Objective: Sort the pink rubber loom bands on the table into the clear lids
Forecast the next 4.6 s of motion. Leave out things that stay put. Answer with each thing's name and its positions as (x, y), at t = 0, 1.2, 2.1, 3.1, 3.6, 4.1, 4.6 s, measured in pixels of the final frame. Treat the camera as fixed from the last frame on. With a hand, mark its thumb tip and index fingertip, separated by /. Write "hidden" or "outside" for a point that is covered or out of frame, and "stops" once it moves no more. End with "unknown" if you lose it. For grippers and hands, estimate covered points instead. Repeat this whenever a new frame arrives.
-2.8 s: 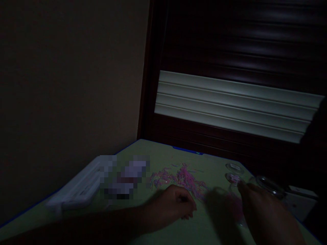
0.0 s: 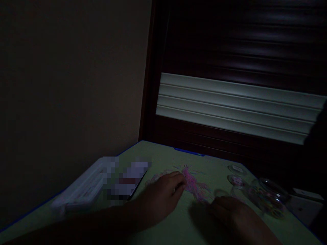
pink rubber loom band: (185, 184) (201, 205) (202, 204) hidden hidden hidden hidden
left hand: (184, 187)/(186, 192) (195, 212)/(200, 217) (195, 213)/(199, 220) stops
right hand: (220, 215)/(212, 220) (215, 218)/(205, 216) (221, 217)/(209, 218) (261, 202)/(245, 194) (262, 202)/(247, 196) (260, 202)/(242, 188) (252, 199)/(237, 184)

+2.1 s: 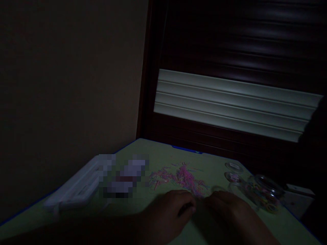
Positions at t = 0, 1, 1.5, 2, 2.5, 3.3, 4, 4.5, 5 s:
left hand: (192, 210)/(196, 216) (191, 210)/(194, 216) (191, 209)/(194, 214) (191, 210)/(194, 216) (191, 209)/(195, 216) (191, 210)/(195, 216) (168, 182)/(172, 186) (162, 184)/(161, 186) (156, 182)/(159, 187)
right hand: (218, 212)/(206, 214) (256, 198)/(241, 190) (258, 198)/(243, 192) (255, 198)/(239, 184) (248, 195)/(233, 180) (214, 218)/(206, 222) stops

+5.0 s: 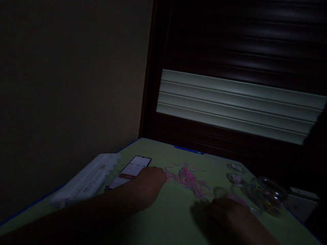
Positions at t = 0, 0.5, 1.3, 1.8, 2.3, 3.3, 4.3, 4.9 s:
left hand: (158, 182)/(161, 186) (154, 186)/(162, 184) (156, 180)/(161, 183) (159, 178)/(164, 182) (166, 181)/(170, 186) (194, 205)/(195, 204) (198, 212)/(199, 210) (197, 209)/(198, 207)
right hand: (214, 217)/(209, 221) (215, 219)/(209, 223) (212, 217)/(210, 224) (211, 216)/(209, 222) (211, 216)/(209, 224) (219, 212)/(210, 214) (215, 215)/(203, 215) (216, 216)/(208, 217)

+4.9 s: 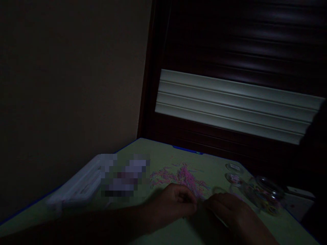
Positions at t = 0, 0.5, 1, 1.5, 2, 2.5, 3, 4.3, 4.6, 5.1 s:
pink rubber loom band: (201, 202) (205, 198) (228, 183) hidden hidden hidden hidden hidden hidden hidden
left hand: (196, 210)/(197, 208) (198, 207)/(197, 210) (197, 208)/(196, 210) (198, 208)/(196, 210) (197, 208)/(196, 210) (199, 209)/(197, 211) (198, 210)/(197, 213) (160, 173)/(159, 177) (160, 175)/(160, 178) (156, 173)/(159, 176)
right hand: (214, 216)/(207, 217) (217, 207)/(209, 210) (245, 198)/(230, 186) (257, 201)/(239, 186) (255, 202)/(238, 187) (248, 200)/(231, 184) (217, 213)/(209, 215) stops

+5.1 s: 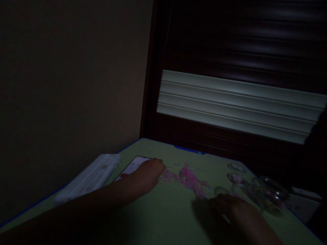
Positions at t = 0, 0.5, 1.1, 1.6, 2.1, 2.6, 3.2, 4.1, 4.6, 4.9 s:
pink rubber loom band: hidden hidden hidden (193, 198) (200, 202) (201, 205) (202, 205) (210, 197) (233, 183) hidden
left hand: (158, 172)/(161, 176) (159, 173)/(163, 174) (166, 176)/(170, 181) (189, 201)/(192, 207) (196, 207)/(199, 211) (196, 210)/(201, 213) (195, 212)/(200, 216) (198, 211)/(201, 215) stops
right hand: (219, 214)/(209, 215) (219, 214)/(209, 213) (220, 213)/(209, 213) (221, 213)/(211, 215) (217, 214)/(207, 214) (213, 215)/(206, 215) (217, 216)/(207, 218) (221, 203)/(212, 205) (248, 200)/(234, 187) (257, 199)/(243, 191)

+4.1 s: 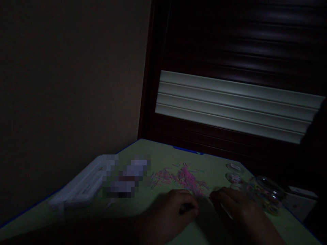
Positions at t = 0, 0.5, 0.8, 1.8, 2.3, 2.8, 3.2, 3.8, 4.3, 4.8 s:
pink rubber loom band: (208, 197) (231, 183) hidden hidden hidden hidden hidden hidden hidden hidden
left hand: (196, 212)/(199, 216) (196, 212)/(198, 218) (196, 212)/(198, 218) (196, 214)/(199, 218) (193, 210)/(196, 214) (163, 173)/(160, 178) (161, 176)/(158, 180) (160, 174)/(159, 180) (159, 171)/(161, 177) (182, 191)/(181, 199)
right hand: (219, 204)/(211, 206) (246, 200)/(232, 187) (254, 198)/(241, 191) (220, 208)/(211, 211) (216, 215)/(208, 216) (215, 215)/(209, 216) (216, 215)/(209, 218) (216, 215)/(209, 217) (215, 215)/(209, 218) (218, 213)/(209, 214)

